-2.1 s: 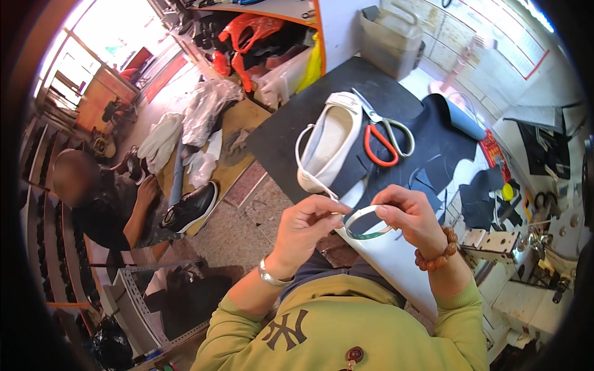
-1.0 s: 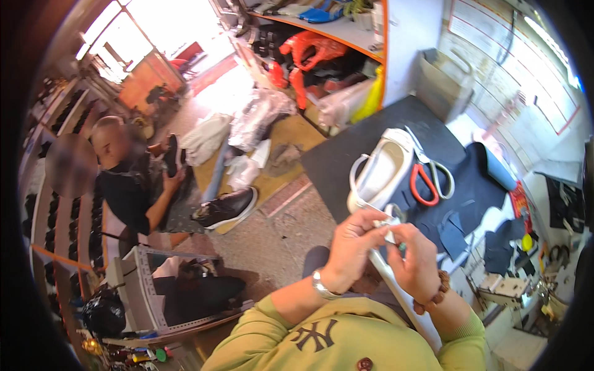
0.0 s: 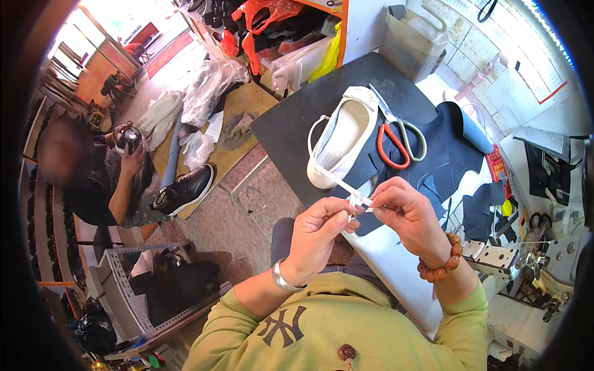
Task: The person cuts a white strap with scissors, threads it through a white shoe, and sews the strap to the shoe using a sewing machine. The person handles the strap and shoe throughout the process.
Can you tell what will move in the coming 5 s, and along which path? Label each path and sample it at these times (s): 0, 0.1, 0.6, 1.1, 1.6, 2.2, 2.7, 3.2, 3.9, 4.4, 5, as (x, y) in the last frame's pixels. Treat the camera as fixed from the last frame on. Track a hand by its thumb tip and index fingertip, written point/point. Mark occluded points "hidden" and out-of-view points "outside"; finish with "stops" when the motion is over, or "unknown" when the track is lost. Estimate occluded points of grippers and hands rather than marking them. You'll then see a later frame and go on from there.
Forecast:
thin roll of tape: (367, 208) (382, 229) (362, 217) (362, 237) (357, 236) (360, 232) (361, 231) (360, 232) (358, 233) (354, 228) (405, 216)
left hand: (344, 216)/(348, 206) (345, 218)/(347, 206) (338, 220)/(343, 207) (340, 219)/(343, 211) (341, 222)/(341, 212) (348, 222)/(345, 212) (344, 217)/(346, 211) (344, 218)/(348, 210) (344, 215)/(345, 211) (351, 209)/(350, 210) (343, 201)/(347, 202)
right hand: (374, 212)/(376, 207) (376, 213)/(377, 209) (365, 205)/(365, 203) (355, 213)/(357, 215) (353, 212)/(354, 215) (355, 212)/(357, 214) (359, 212)/(360, 213) (356, 211)/(358, 213) (355, 213)/(357, 213) (361, 210)/(363, 209) (383, 224)/(384, 223)

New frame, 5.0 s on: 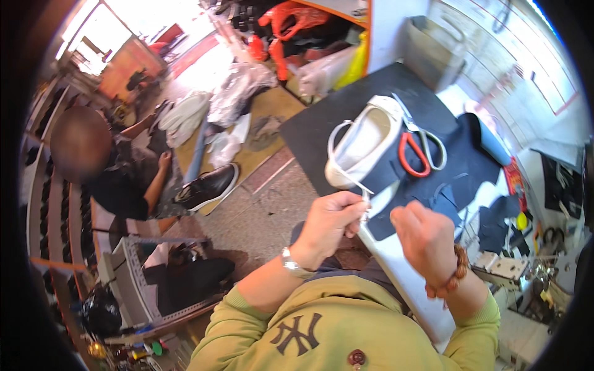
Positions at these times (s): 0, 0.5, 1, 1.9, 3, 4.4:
thin roll of tape: (422, 221) (449, 216) stops
left hand: (364, 203)/(368, 205) (370, 206)/(372, 206) (370, 209)/(362, 205) (356, 206)/(359, 195) (366, 204)/(365, 196) (361, 202)/(360, 201)
right hand: (401, 227)/(401, 226) (447, 201)/(452, 182) (372, 214)/(368, 214) (374, 200)/(371, 199) (380, 194)/(377, 202) (375, 208)/(373, 204)

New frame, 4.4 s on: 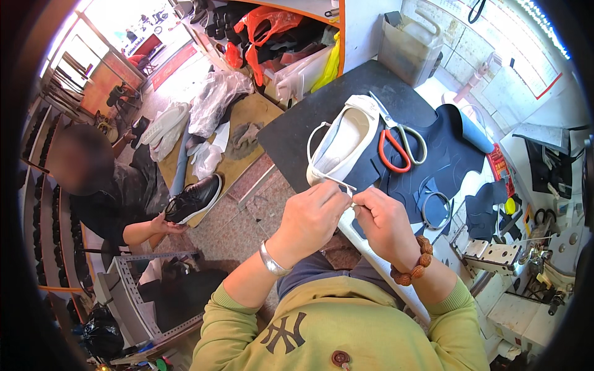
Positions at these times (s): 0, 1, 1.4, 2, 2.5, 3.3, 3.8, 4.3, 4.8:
left hand: (344, 204)/(342, 203) (324, 210)/(319, 208) (353, 223)/(354, 211) (348, 216)/(344, 215) (338, 211)/(340, 207) (342, 210)/(347, 208) (342, 204)/(345, 207) (341, 196)/(347, 203) (342, 195)/(348, 204)
right hand: (358, 208)/(355, 204) (357, 214)/(347, 212) (359, 210)/(348, 212) (358, 214)/(344, 212) (352, 216)/(345, 220) stops

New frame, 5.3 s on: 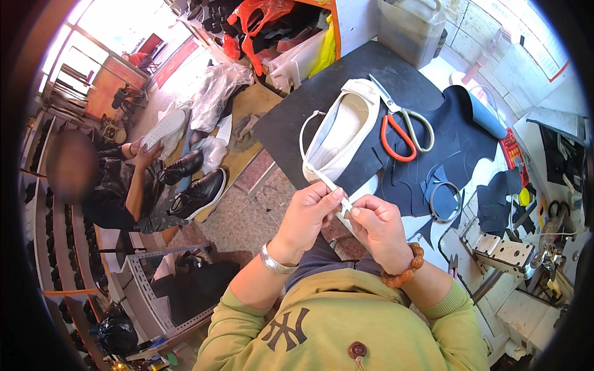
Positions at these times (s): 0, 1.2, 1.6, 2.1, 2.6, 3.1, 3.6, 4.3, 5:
white strap with buckle: (325, 180) (317, 172) (316, 174) (314, 174) (315, 172) (315, 173) (317, 176) (314, 174) (308, 171)
thin roll of tape: (445, 201) (445, 211) (389, 233) (360, 234) (353, 220) (351, 224) (354, 226) (339, 244) (399, 219)
left hand: (338, 189)/(344, 199) (347, 206)/(344, 183) (340, 205)/(337, 185) (338, 213)/(333, 187) (338, 213)/(332, 189) (336, 216)/(330, 189) (330, 204)/(321, 178) (325, 193)/(317, 186) (327, 195)/(327, 183)
right hand: (353, 208)/(348, 215) (446, 183)/(444, 177) (388, 201)/(378, 197) (349, 206)/(347, 208) (343, 200)/(344, 201) (341, 200)/(343, 198) (343, 201)/(341, 199) (339, 230)/(338, 225) (418, 174)/(429, 150)

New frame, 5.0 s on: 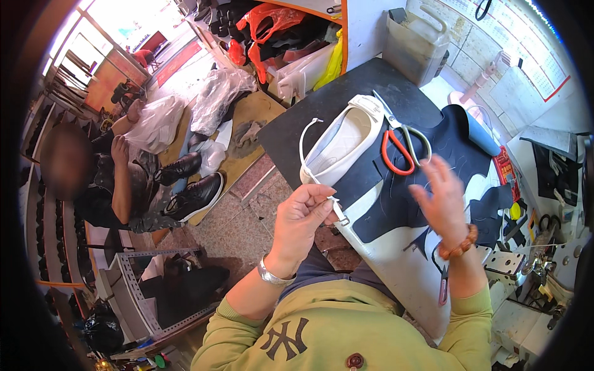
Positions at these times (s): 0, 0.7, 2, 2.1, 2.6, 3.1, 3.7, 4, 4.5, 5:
white strap with buckle: (314, 179) (307, 169) (305, 167) (305, 167) (305, 167) (307, 169) (317, 183) stops
thin roll of tape: (404, 227) (444, 209) stops
left hand: (331, 203)/(332, 191) (328, 196)/(328, 190) (322, 207)/(320, 201) (323, 206)/(321, 200) (322, 204)/(323, 197) (320, 208)/(324, 201) (301, 210)/(294, 210) (314, 201)/(319, 206) (328, 198)/(333, 201) (332, 204)/(334, 207)
right hand: (416, 188)/(427, 165) (334, 213)/(332, 212) (327, 211)/(326, 210) (326, 211)/(325, 210) (327, 209)/(326, 209) (329, 209)/(326, 211) (334, 210)/(329, 212) (333, 212)/(328, 215) (337, 213)/(336, 221) (340, 214)/(339, 221)

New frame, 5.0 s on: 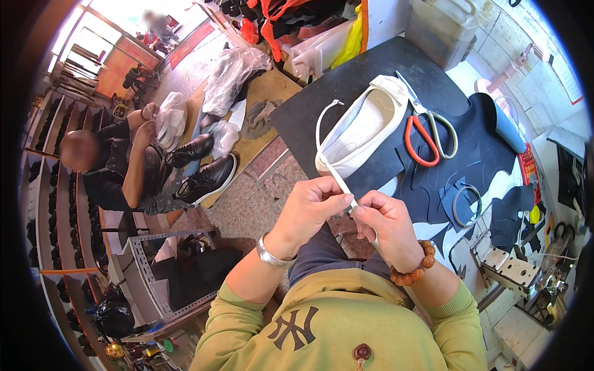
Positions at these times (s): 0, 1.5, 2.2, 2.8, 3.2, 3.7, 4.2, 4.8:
white shoe: (363, 126) (363, 126) (377, 126) (488, 163) (501, 321) (509, 311) (518, 255) (533, 273)
white strap with buckle: (335, 174) (336, 172) (338, 151) (496, 111) (540, 302) (511, 320) (510, 283) (527, 276)
left hand: (349, 196)/(351, 200) (357, 196)/(357, 200) (328, 153)/(328, 152) (488, 136)/(485, 122) (527, 322)/(525, 301) (502, 332)/(511, 309) (509, 276)/(513, 271) (490, 320)/(503, 295)
right hand: (357, 208)/(355, 215) (366, 206)/(358, 215) (440, 260)/(435, 254) (450, 332)/(472, 327) (454, 328)/(473, 326) (460, 325)/(494, 317) (506, 297)/(505, 283) (527, 290)/(524, 286)

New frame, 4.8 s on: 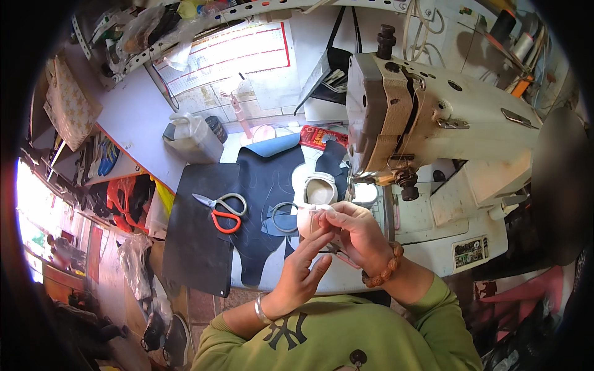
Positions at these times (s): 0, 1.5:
white shoe: (317, 202) (315, 164)
white strap with buckle: (314, 210) (343, 194)
left hand: (328, 257)/(328, 233) (340, 183)/(338, 190)
right hand: (332, 212)/(324, 214) (346, 209)/(336, 214)

